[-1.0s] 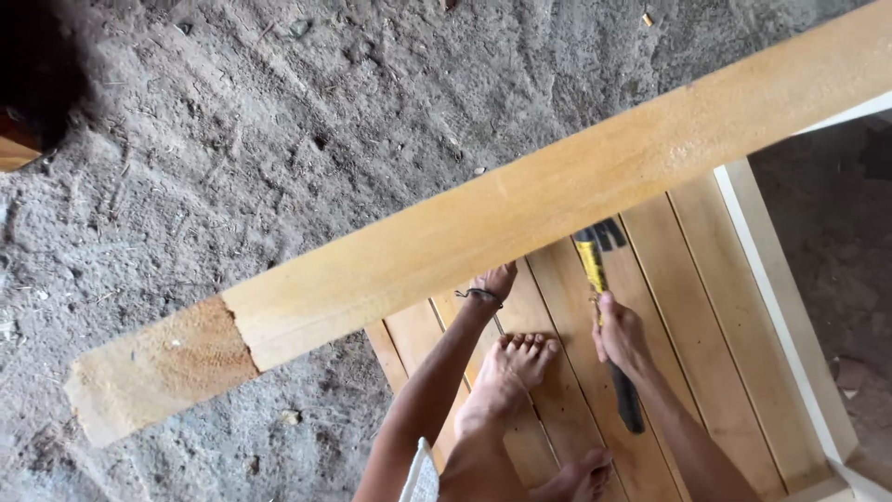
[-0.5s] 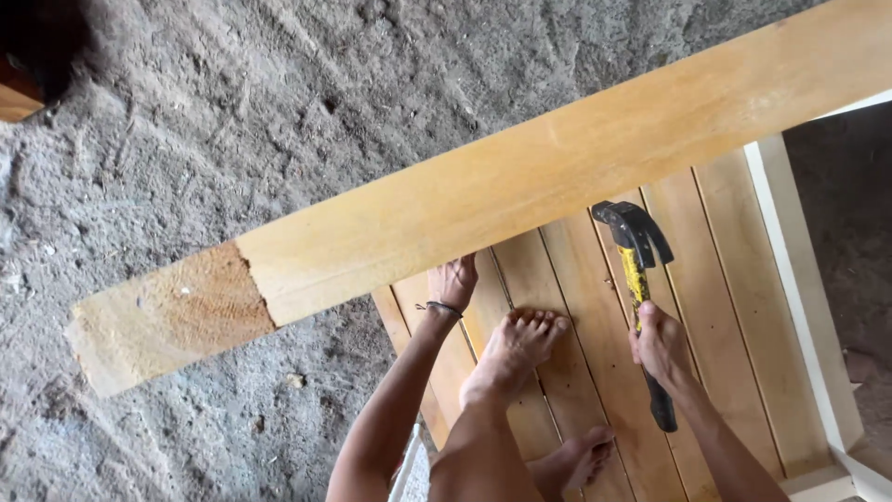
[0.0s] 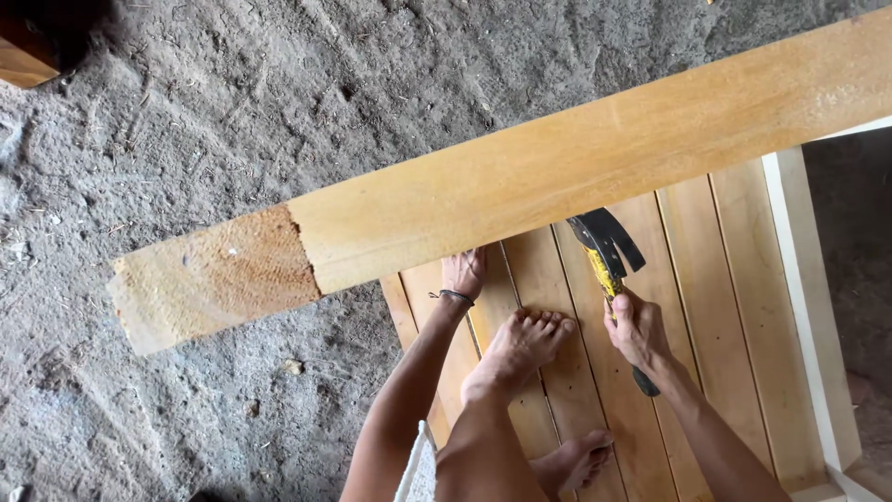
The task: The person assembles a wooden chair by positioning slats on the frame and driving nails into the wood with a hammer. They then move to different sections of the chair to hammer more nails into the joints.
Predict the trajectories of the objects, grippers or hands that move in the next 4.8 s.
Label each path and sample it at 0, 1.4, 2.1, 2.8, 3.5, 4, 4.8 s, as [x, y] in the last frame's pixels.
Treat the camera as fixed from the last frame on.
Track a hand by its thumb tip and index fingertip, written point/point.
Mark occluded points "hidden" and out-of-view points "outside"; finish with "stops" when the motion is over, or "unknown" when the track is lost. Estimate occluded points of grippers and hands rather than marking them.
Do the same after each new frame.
claw hammer with yellow and black handle: [610, 286] [592, 289] [617, 280] [561, 285] [567, 274] [559, 275] [502, 282]
left hand: [481, 252]/[482, 242] [483, 257]/[484, 249] [449, 248]/[446, 240] [438, 258]/[442, 241] [430, 252]/[432, 238] [398, 255]/[393, 242] [399, 256]/[401, 244]
right hand: [618, 294]/[610, 320] [592, 295]/[594, 318] [625, 291]/[613, 318] [561, 290]/[572, 305] [575, 283]/[585, 302] [561, 281]/[573, 292] [504, 287]/[515, 289]

